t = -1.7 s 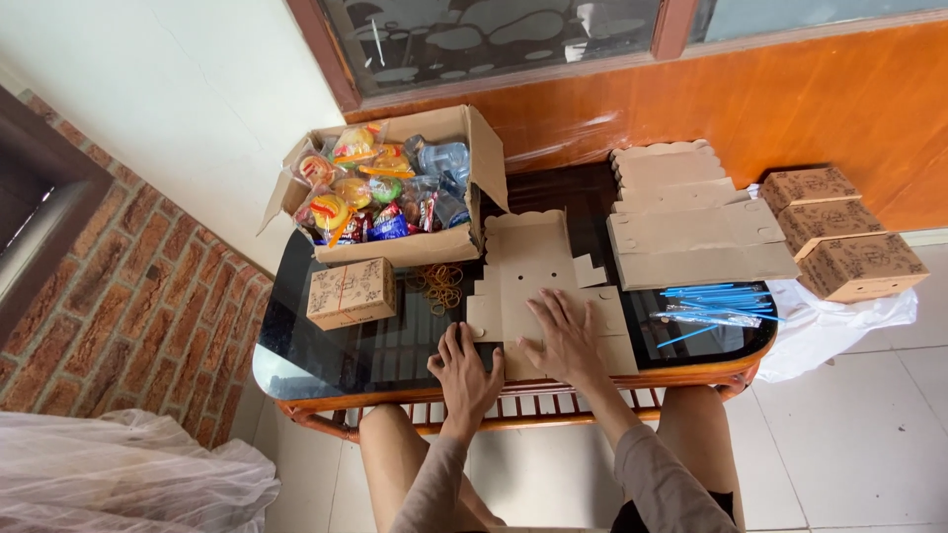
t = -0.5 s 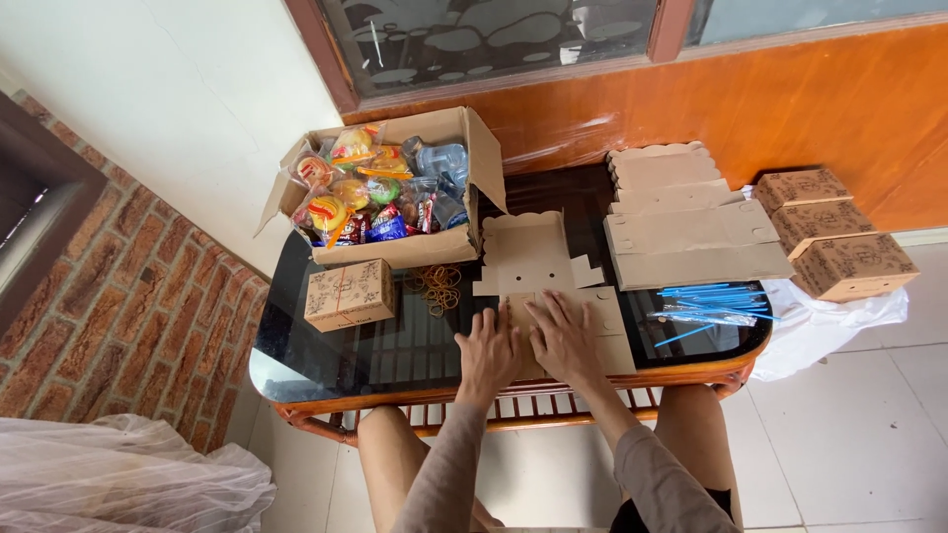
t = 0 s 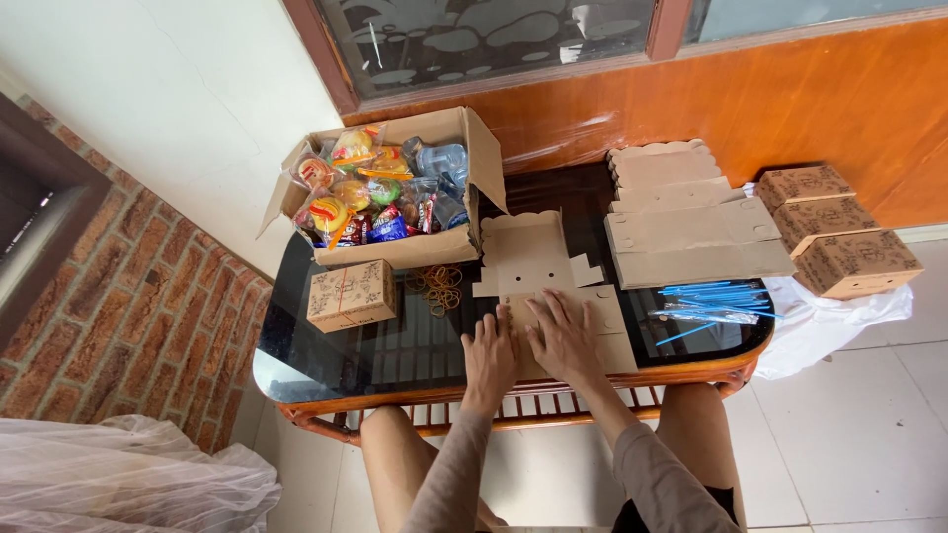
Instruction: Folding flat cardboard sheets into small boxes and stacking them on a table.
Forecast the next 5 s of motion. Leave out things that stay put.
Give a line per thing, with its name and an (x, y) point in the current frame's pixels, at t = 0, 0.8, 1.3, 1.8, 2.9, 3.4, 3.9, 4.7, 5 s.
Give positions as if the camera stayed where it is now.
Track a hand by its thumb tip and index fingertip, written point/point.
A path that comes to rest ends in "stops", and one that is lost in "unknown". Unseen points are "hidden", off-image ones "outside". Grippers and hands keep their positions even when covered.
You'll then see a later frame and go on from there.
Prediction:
flat brown cardboard box blank: (541, 301) (540, 302) (540, 302) (539, 300) (544, 306) (546, 308) (545, 309) (548, 320) (563, 316)
left hand: (514, 332)/(501, 309) (508, 316)/(503, 296) (497, 309)/(469, 292) (500, 313)/(502, 291) (500, 296)/(501, 275) (504, 300)/(506, 286) (502, 301)/(504, 284) (500, 298)/(490, 279) (505, 300)/(509, 288)
right hand: (527, 329)/(527, 303) (522, 337)/(527, 303) (521, 330)/(524, 297) (522, 331)/(523, 290) (528, 341)/(522, 304) (526, 341)/(524, 303) (525, 340)/(523, 304) (531, 333)/(532, 324) (532, 339)/(516, 298)

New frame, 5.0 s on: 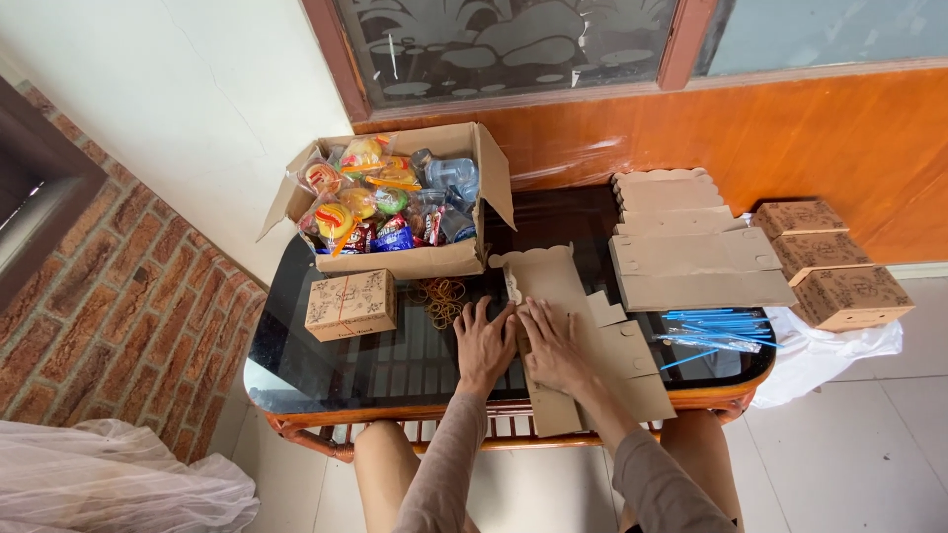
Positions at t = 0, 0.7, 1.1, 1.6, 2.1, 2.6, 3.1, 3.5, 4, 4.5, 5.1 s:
flat brown cardboard box blank: (567, 336) (568, 342) (570, 358) (571, 383) (571, 384) (572, 384) (571, 380) (564, 362) (560, 323) (559, 318) (550, 315)
left hand: (510, 316)/(514, 305) (512, 317)/(518, 306) (509, 318)/(515, 306) (509, 320)/(512, 305) (510, 318)/(484, 290) (512, 322)/(509, 302) (509, 325)/(512, 301) (502, 326)/(509, 303) (504, 331)/(517, 309) (515, 331)/(519, 323) (508, 331)/(511, 323)
right hand: (534, 357)/(519, 315) (524, 340)/(518, 321) (526, 359)/(517, 326) (526, 386)/(519, 355) (527, 386)/(519, 353) (527, 385)/(518, 355) (525, 382)/(518, 351) (519, 361)/(514, 333) (519, 310)/(518, 281) (538, 314)/(536, 290) (559, 343)/(582, 311)

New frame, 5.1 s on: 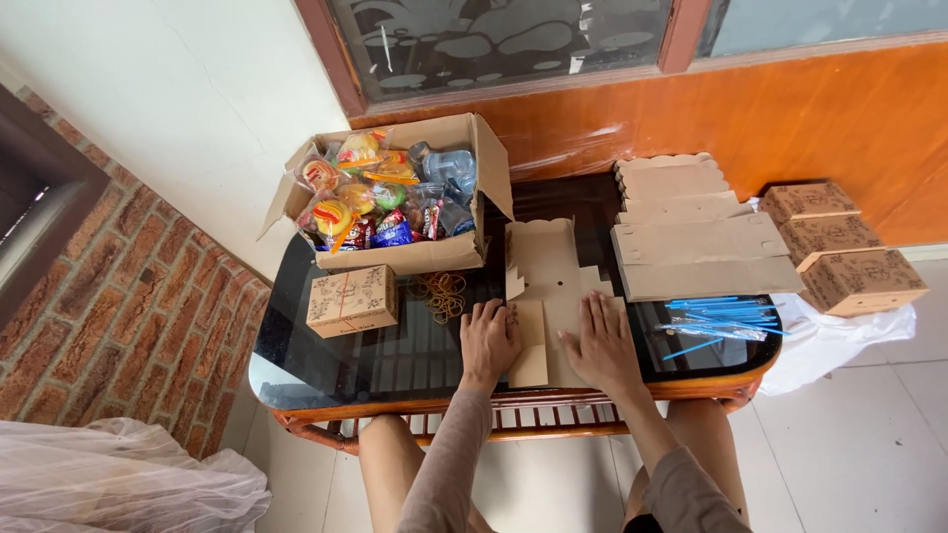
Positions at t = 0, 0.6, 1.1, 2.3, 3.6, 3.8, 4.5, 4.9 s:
flat brown cardboard box blank: (550, 306) (551, 309) (548, 311) (543, 313) (539, 319) stops
left hand: (508, 324)/(510, 315) (570, 377)/(542, 336) (608, 414)/(588, 365) (539, 347)/(514, 317) (544, 409)/(543, 359) (544, 394)/(544, 364) (518, 372)/(508, 373) (482, 373)/(481, 369)
right hand: (559, 335)/(582, 302) (568, 333)/(581, 305) (577, 331)/(580, 306) (580, 334)/(578, 304) (571, 401)/(569, 361) (573, 397)/(572, 360) (592, 376)/(598, 373) (619, 375)/(619, 367)

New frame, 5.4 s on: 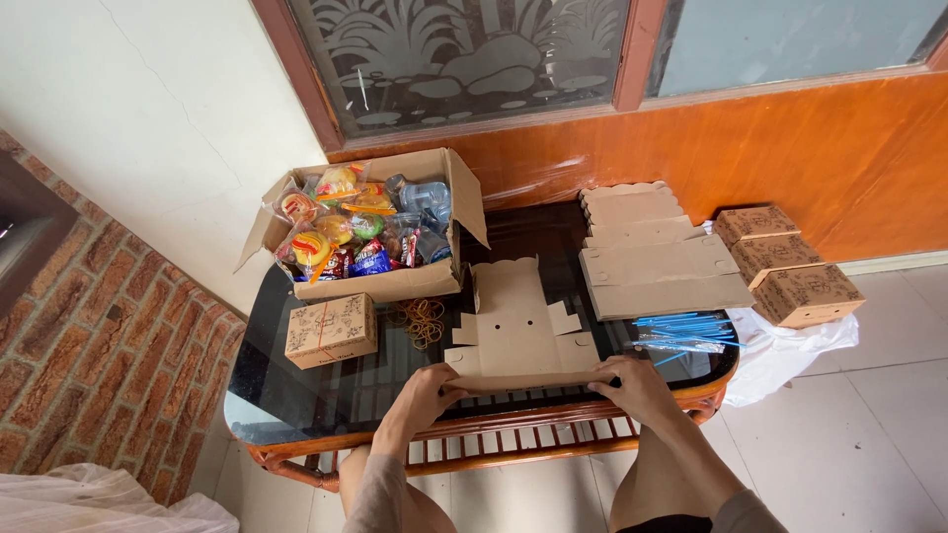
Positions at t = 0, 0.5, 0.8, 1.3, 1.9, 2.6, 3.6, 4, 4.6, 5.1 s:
left hand: (464, 391)/(463, 385) (475, 397)/(471, 387) (504, 394)/(499, 397) (562, 382)/(557, 389) (578, 390)/(571, 387) (577, 377)/(572, 378) (567, 354)/(559, 364) (558, 354)/(552, 367) (552, 356)/(552, 365) (560, 356)/(558, 357)
right hand: (594, 387)/(593, 380) (596, 390)/(597, 383) (595, 389)/(599, 382) (595, 389)/(605, 382) (593, 389)/(589, 364) (593, 391)/(598, 353) (594, 386)/(580, 372) (590, 385)/(587, 353) (584, 359)/(598, 349) (577, 358)/(575, 360)

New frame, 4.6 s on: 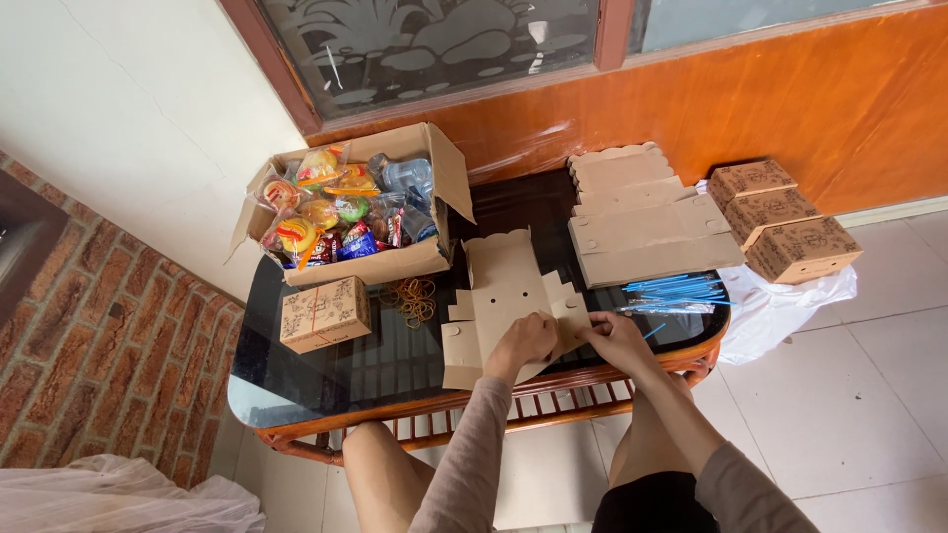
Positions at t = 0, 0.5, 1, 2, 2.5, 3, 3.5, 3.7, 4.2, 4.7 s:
left hand: (542, 329)/(543, 338) (548, 329)/(549, 330) (563, 319)/(555, 327) (560, 321)/(552, 320) (558, 319)/(557, 321) (557, 317)/(558, 321) (565, 316)/(563, 332) (562, 319)/(563, 329) (556, 317)/(557, 323) (553, 316)/(556, 331)
right hand: (572, 331)/(587, 320) (563, 330)/(563, 333) (562, 321)/(559, 327) (562, 334)/(558, 341) (561, 330)/(561, 338) (559, 330)/(562, 338) (564, 328)/(563, 337) (561, 328)/(562, 339) (560, 331)/(561, 342) (571, 323)/(558, 326)

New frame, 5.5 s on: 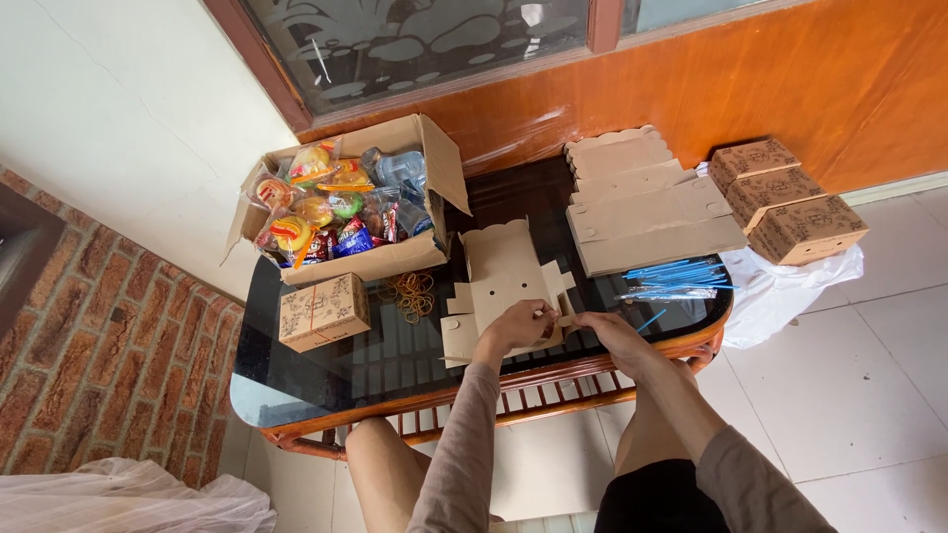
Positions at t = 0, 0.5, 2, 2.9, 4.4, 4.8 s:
right hand: (574, 310)/(562, 309) (561, 322)/(560, 330) (563, 318)/(559, 323) (567, 315)/(562, 314) (565, 320)/(560, 322) (567, 319)/(560, 323)

